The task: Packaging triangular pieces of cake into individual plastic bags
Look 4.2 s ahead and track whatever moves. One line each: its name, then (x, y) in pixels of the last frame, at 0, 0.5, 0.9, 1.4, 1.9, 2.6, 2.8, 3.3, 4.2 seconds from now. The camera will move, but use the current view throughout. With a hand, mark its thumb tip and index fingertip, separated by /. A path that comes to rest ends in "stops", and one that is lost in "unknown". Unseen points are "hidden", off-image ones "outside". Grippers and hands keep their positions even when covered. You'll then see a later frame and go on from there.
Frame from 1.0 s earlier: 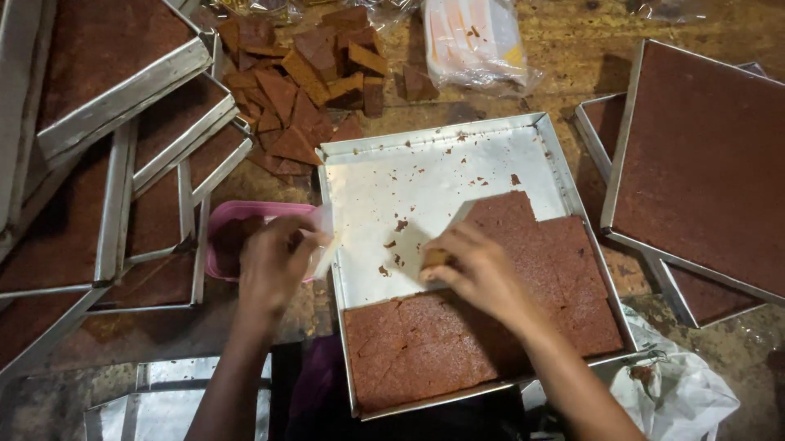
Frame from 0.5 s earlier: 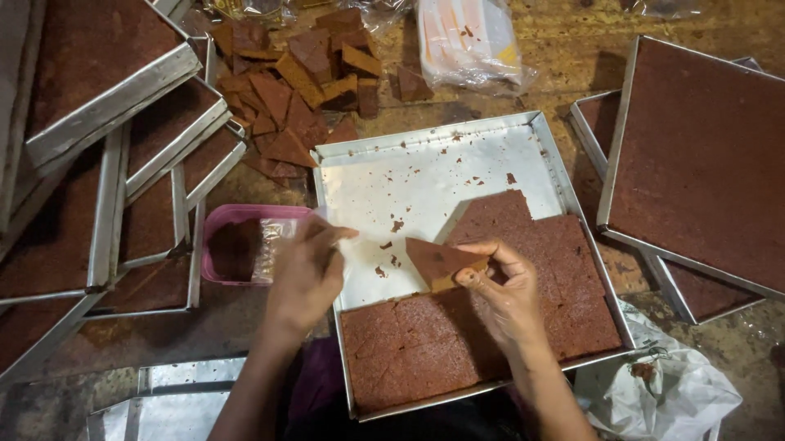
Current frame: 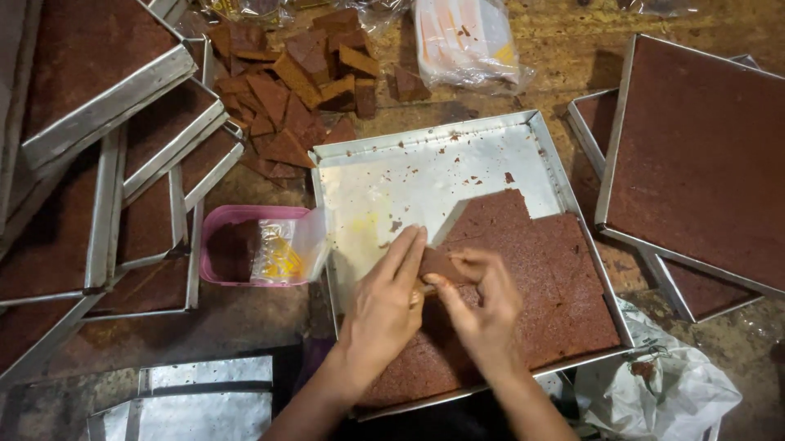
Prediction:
triangular brown cake piece: (442, 266) (414, 219) (488, 226) hidden hidden hidden hidden hidden hidden
clear plastic bag with yellow print: (367, 228) (419, 222) (486, 243) hidden hidden hidden hidden hidden hidden
triangular brown cake piece: (461, 228) (459, 237) (458, 243) (456, 250) (459, 261) (417, 233) (409, 225) (439, 329) hidden
clear plastic bag with yellow print: hidden hidden hidden (311, 242) (342, 248) (381, 225) (408, 233) (450, 331) hidden
triangular brown cake piece: hidden hidden hidden hidden hidden hidden hidden (445, 252) (459, 235)
left hand: (417, 290)/(421, 232) (438, 289)/(470, 245) (319, 237)/(313, 209) (334, 239)/(309, 244) (332, 249)/(352, 231) (431, 299)/(448, 245) (424, 289)/(436, 235) (342, 246)/(353, 206) (291, 245)/(306, 236)
right hand: (438, 276)/(461, 259) (470, 301)/(439, 245) (525, 253)/(510, 240) (467, 278)/(462, 235) (465, 269)/(473, 241) (442, 258)/(462, 234) (435, 257)/(447, 250) (478, 334)/(473, 337) (444, 269)/(470, 242)

